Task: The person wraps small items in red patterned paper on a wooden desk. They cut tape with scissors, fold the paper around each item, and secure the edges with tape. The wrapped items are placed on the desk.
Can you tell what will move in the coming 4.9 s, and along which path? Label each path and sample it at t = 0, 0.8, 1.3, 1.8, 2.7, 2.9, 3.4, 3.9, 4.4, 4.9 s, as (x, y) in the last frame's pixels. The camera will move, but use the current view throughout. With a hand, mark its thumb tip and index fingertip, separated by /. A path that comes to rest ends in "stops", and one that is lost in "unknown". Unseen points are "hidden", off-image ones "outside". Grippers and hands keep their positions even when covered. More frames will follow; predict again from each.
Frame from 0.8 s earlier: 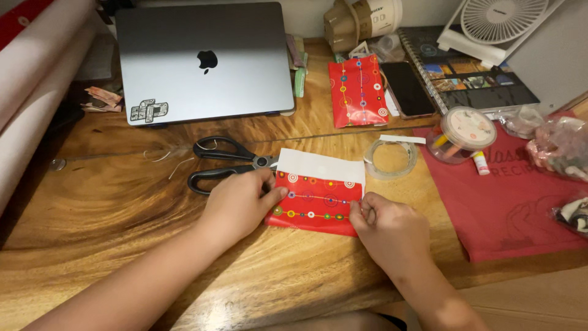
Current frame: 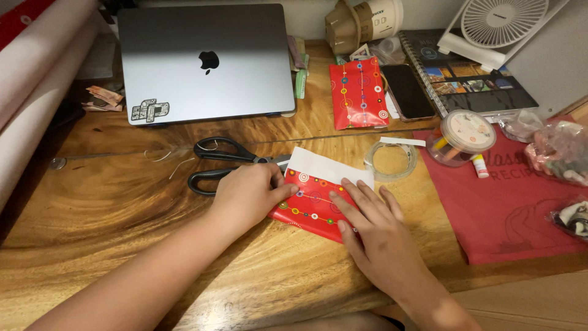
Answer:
red patterned wrapping paper sheet: (320, 196) (331, 192) (335, 192) (327, 205) (308, 253) (315, 253) (326, 252) (335, 254) (338, 249) (338, 250)
small black-and-white item in clear plastic: (573, 219) (573, 219) outside (521, 193) hidden hidden hidden hidden hidden hidden
left hand: (296, 191)/(276, 190) (329, 240)/(330, 216) (330, 238)/(332, 212) (320, 229)/(313, 167) (291, 229)/(262, 210) (308, 218)/(283, 206) (318, 222)/(302, 212) (325, 227)/(309, 222) (307, 232)/(322, 231) (307, 221)/(321, 218)
right hand: (343, 223)/(334, 195) (348, 223)/(345, 195) (576, 225)/outside (486, 229)/(552, 198) (327, 278)/(313, 229) (343, 264)/(347, 174) (362, 242)/(375, 213) (365, 244)/(348, 228) (374, 245)/(348, 233) (384, 252)/(350, 238)

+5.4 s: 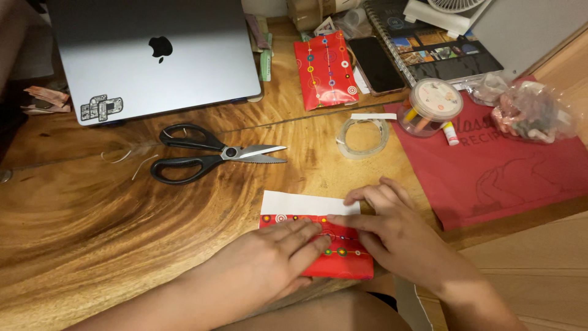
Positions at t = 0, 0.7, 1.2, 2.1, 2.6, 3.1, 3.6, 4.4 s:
red patterned wrapping paper sheet: (315, 234) (316, 197) (327, 200) (295, 172) (287, 177) (290, 182) (290, 185) (290, 176)
left hand: (304, 284)/(319, 236) (311, 206)/(320, 167) (318, 238)/(335, 177) (279, 178)/(278, 139) (272, 176)/(270, 146) (274, 172)/(270, 146) (275, 182)/(270, 153) (285, 223)/(287, 177)
right hand: (361, 233)/(335, 220) (341, 217)/(356, 173) (354, 204)/(366, 165) (321, 165)/(324, 123) (307, 177)/(316, 121) (310, 174)/(311, 130) (307, 184)/(310, 133) (337, 199)/(348, 151)

